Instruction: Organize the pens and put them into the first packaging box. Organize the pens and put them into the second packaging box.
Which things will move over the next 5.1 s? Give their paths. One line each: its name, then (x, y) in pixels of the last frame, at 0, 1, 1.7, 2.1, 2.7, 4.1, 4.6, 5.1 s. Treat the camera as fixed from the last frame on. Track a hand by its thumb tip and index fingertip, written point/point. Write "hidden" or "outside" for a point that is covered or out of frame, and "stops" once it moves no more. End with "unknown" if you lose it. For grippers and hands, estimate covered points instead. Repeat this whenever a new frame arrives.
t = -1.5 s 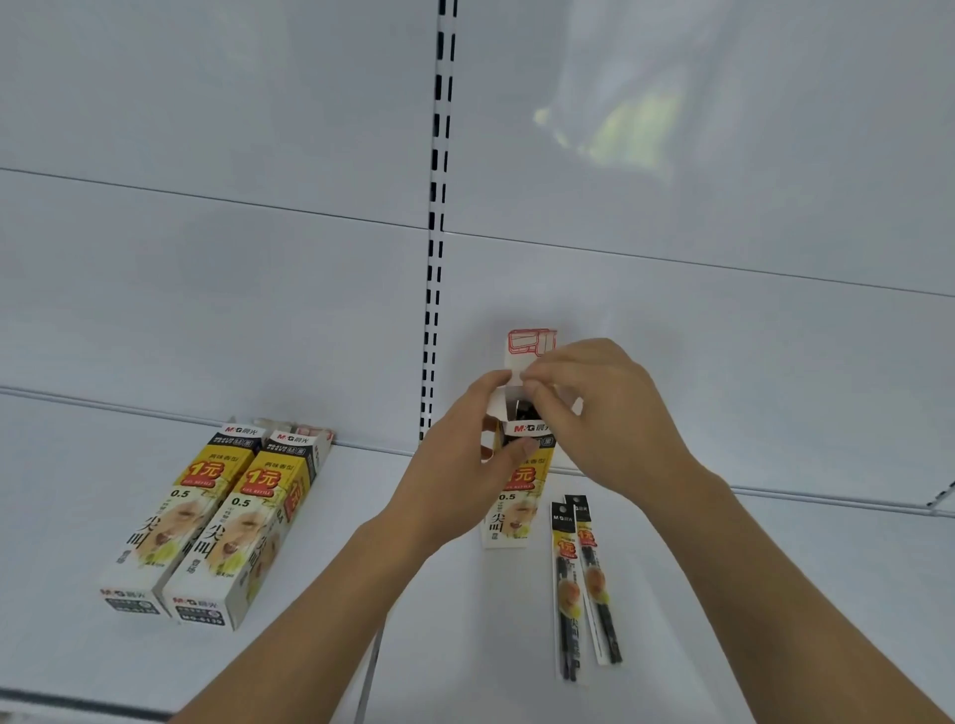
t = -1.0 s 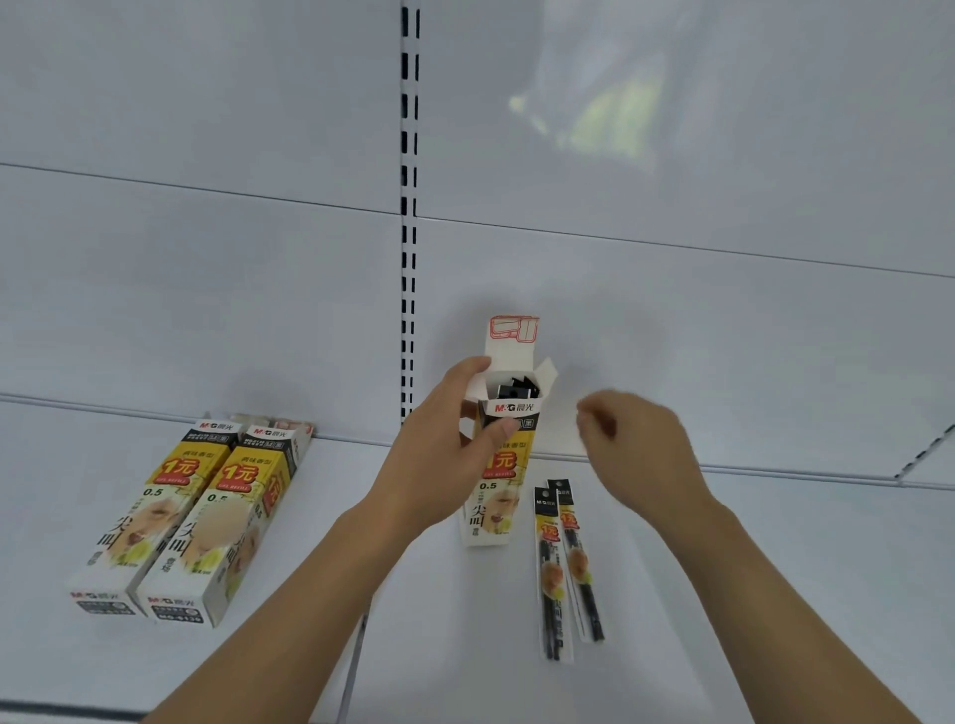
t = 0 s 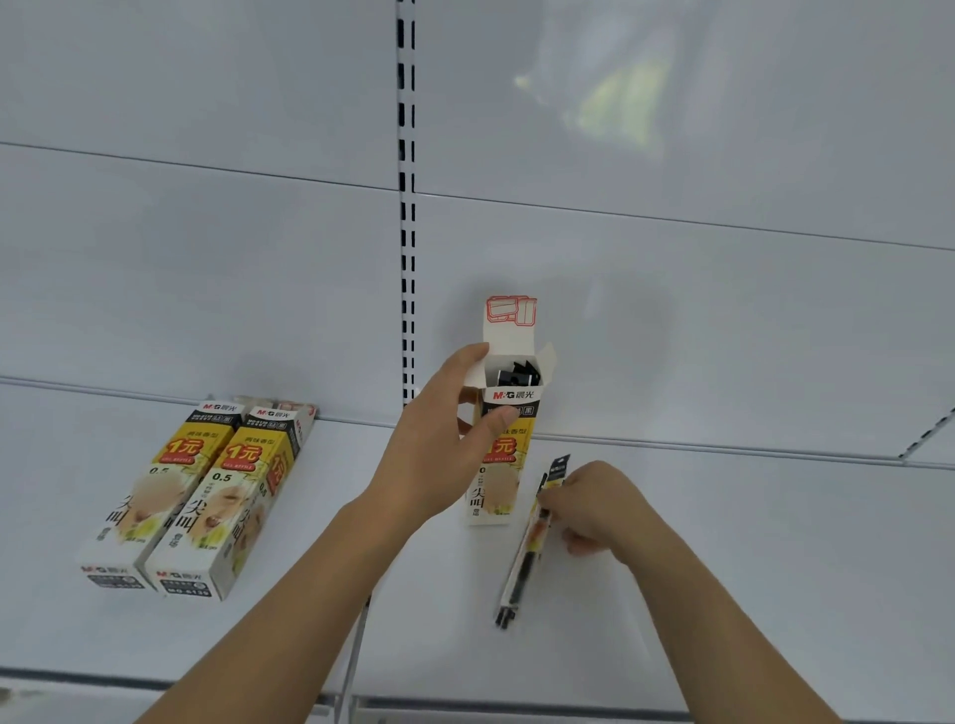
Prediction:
open yellow and white pen box: (503, 445) (502, 450) (498, 446) (498, 433) (498, 420) hidden hidden hidden
single pen refill packet: (534, 540) (584, 244) (493, 363) hidden hidden hidden hidden hidden
single pen refill packet: (528, 546) (581, 251) (495, 368) hidden hidden hidden hidden hidden
left hand: (505, 409)/(483, 347) (507, 412)/(487, 349) (507, 408)/(488, 347) (511, 396)/(489, 336) (504, 387)/(475, 315) outside outside outside
right hand: (554, 508)/(561, 526) (591, 234)/(597, 228) (527, 363)/(501, 346) (514, 381)/(506, 378) (536, 380)/(549, 321) outside outside outside

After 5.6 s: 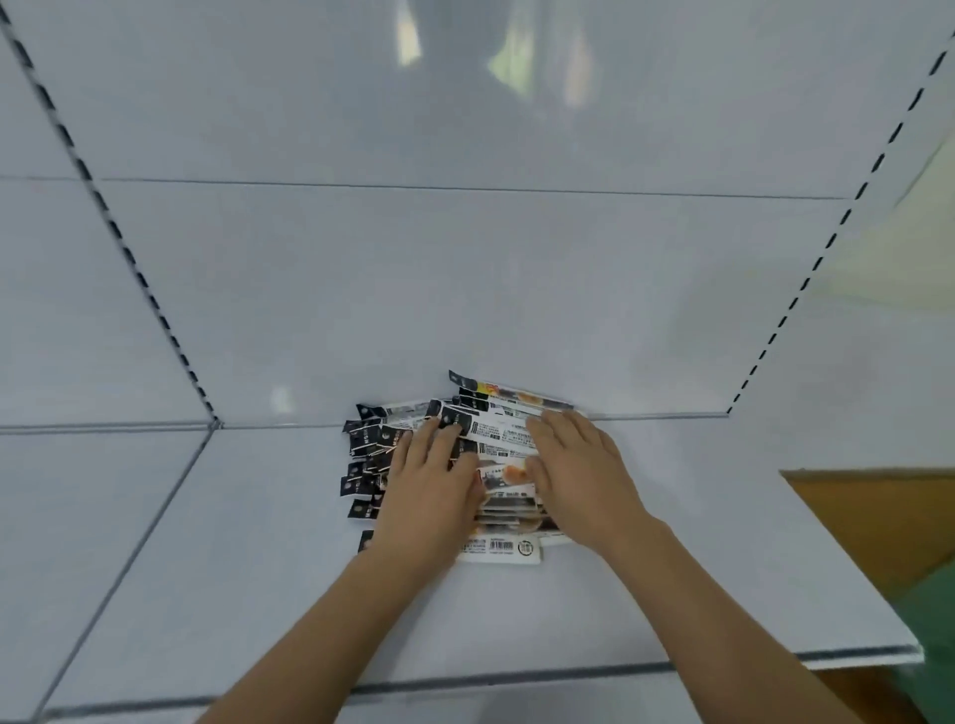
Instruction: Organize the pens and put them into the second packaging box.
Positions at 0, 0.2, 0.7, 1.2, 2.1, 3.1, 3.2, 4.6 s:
bunch of pen refill packets: hidden hidden (500, 416) (488, 433) (427, 447) (441, 441) stops
left hand: (478, 485)/(466, 478) (473, 486)/(464, 481) (487, 434)/(476, 424) (501, 410)/(498, 428) (425, 424)/(437, 422) (447, 442)/(449, 424) (442, 441)/(449, 428) (458, 418)/(469, 423)
right hand: (529, 457)/(532, 424) (537, 458)/(530, 441) (541, 456)/(546, 449) (534, 449)/(520, 427) (521, 461)/(513, 460) (535, 439)/(529, 439) (543, 424)/(535, 436) (550, 422)/(545, 420)

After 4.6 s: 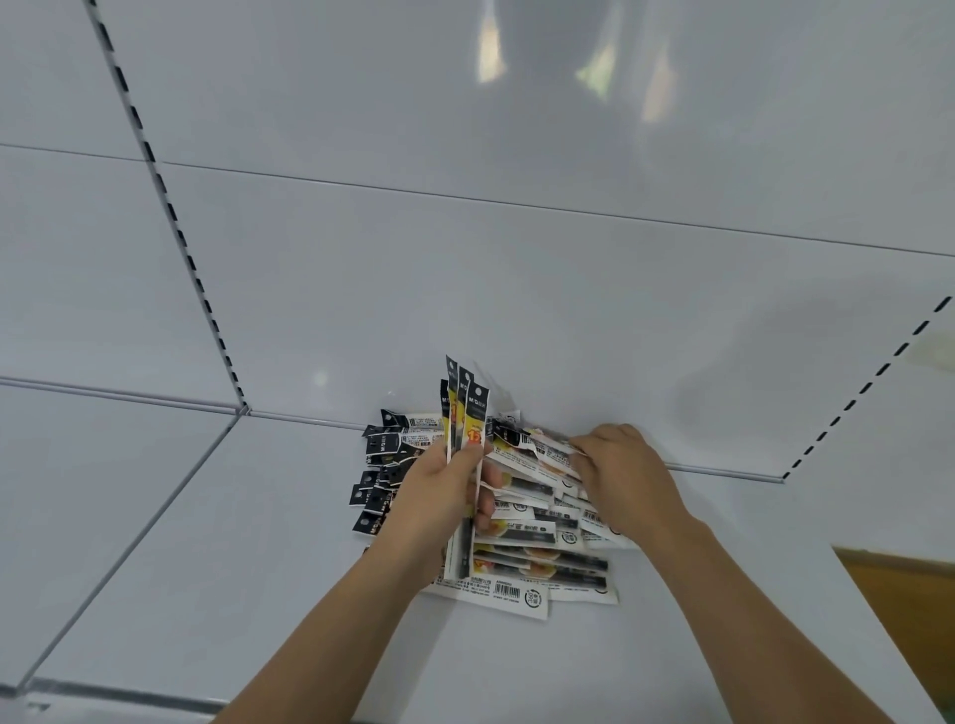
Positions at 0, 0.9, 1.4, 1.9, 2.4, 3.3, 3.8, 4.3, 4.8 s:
bunch of pen refill packets: (463, 466) (479, 445) (463, 451) (462, 451) (470, 438) (482, 438) (418, 471) (414, 512) (352, 531)
bunch of pen refill packets: hidden hidden hidden (563, 429) (515, 437) (529, 443) (530, 485) (525, 546) (465, 522)
left hand: (480, 444)/(492, 450) (511, 425)/(519, 454) (484, 440)/(477, 447) (482, 433)/(479, 438) (498, 427)/(504, 440) (518, 435)/(519, 444) (459, 488)/(446, 537) (460, 518)/(454, 579) (382, 529)/(382, 560)
right hand: (579, 458)/(575, 454) (532, 461)/(523, 433) (545, 472)/(544, 453) (569, 426)/(563, 424) (510, 451)/(505, 446) (522, 432)/(502, 429) (492, 488)/(494, 493) (480, 531)/(465, 562) (424, 534)/(433, 564)

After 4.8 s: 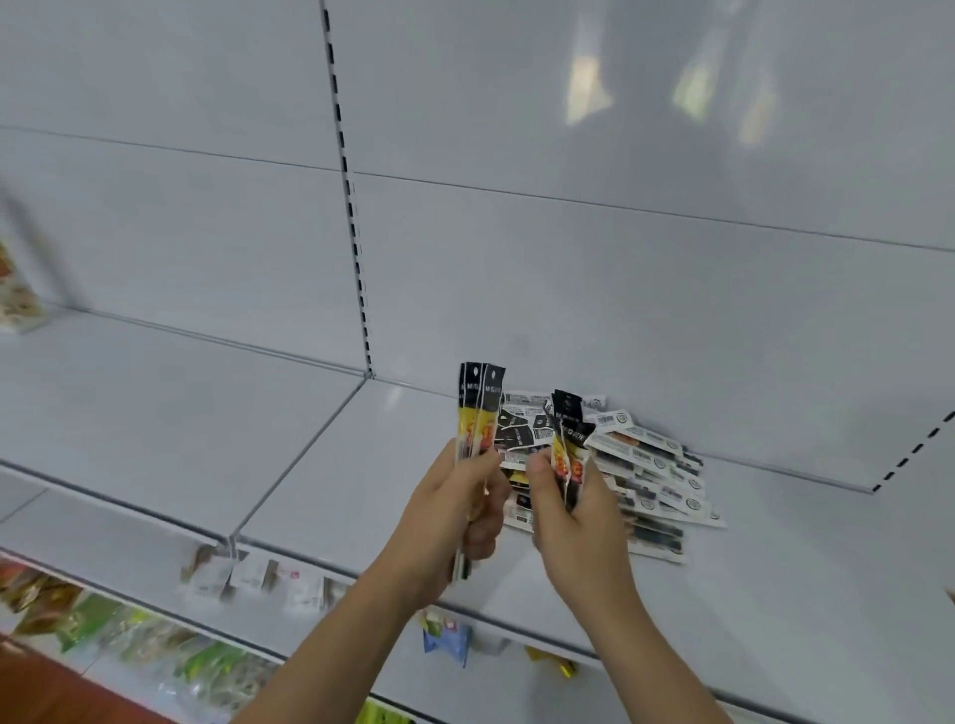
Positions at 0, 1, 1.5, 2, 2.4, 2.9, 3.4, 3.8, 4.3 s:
open yellow and white pen box: (12, 287) (12, 287) (12, 287) (12, 287) (12, 287) (12, 287) (14, 275) (3, 282) outside
bunch of pen refill packets: (475, 455) outside outside (12, 319) (41, 343) (3, 345) stops
bunch of pen refill packets: (567, 455) outside (2, 307) (32, 308) (58, 335) (84, 353) (70, 353) (11, 288) outside
left hand: (499, 455)/(496, 481) outside outside outside/(8, 321) (41, 331)/(25, 346) (7, 317)/(12, 321) outside outside outside
right hand: (535, 458)/(537, 488) outside outside (27, 303)/(21, 317) (56, 323)/(50, 342) (75, 341)/(91, 349) (77, 334)/(74, 344) (9, 268)/(27, 266) outside

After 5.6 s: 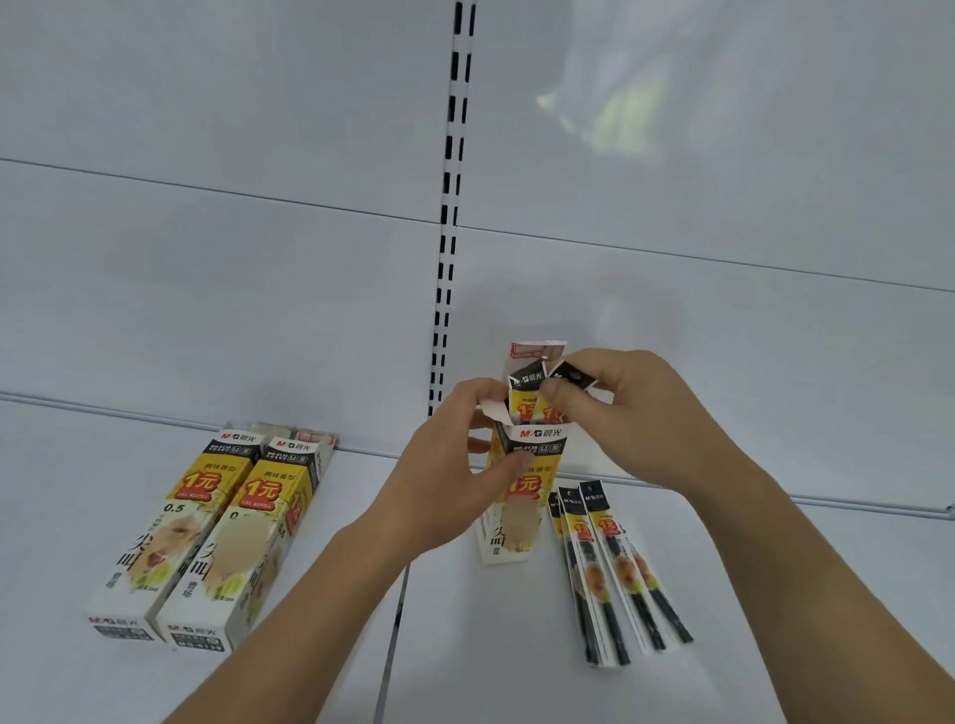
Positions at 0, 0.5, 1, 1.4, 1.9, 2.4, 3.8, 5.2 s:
bunch of pen refill packets: (540, 400) (540, 405) (534, 412) (525, 413) hidden hidden hidden hidden
pair of pen refill packets: (631, 567) (631, 567) (631, 567) (631, 567) (631, 567) (645, 556) (558, 343) (543, 404)
left hand: (529, 455)/(513, 399) (527, 457)/(514, 397) (529, 461)/(519, 395) (529, 459)/(517, 393) (524, 428)/(535, 391) (534, 435)/(536, 396) (531, 446)/(518, 389) (531, 446)/(523, 389)
right hand: (548, 383)/(532, 385) (542, 415)/(517, 389) (527, 423)/(523, 419) (532, 422)/(516, 423) (618, 441)/(615, 450) (621, 539)/(627, 540) (545, 349)/(539, 346) (548, 393)/(528, 370)

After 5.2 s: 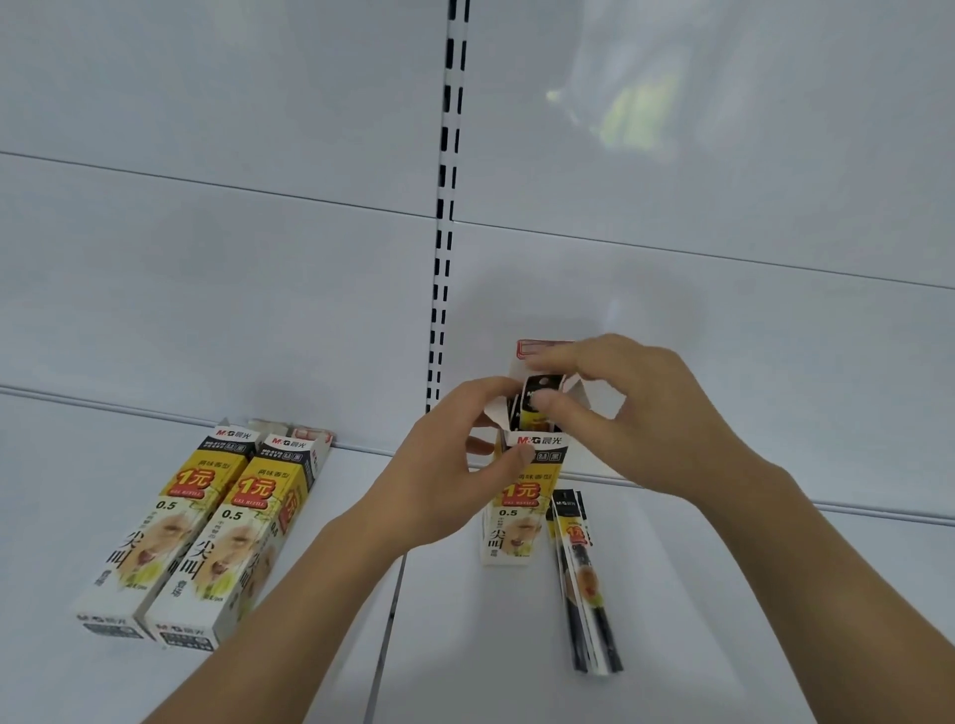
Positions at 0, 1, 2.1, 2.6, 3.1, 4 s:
open yellow and white pen box: (522, 487) (525, 470) (533, 465) (534, 469) (532, 473) (531, 478)
pair of pen refill packets: hidden hidden (613, 547) (606, 560) (708, 300) (562, 298)
left hand: (527, 447)/(520, 389) (526, 431)/(521, 372) (524, 433)/(523, 376) (528, 434)/(525, 377) (528, 438)/(523, 378) (534, 444)/(535, 403)
right hand: (545, 394)/(524, 369) (566, 427)/(539, 387) (593, 498)/(609, 523) (570, 531)/(584, 542) (715, 252)/(716, 275) (567, 262)/(566, 255)

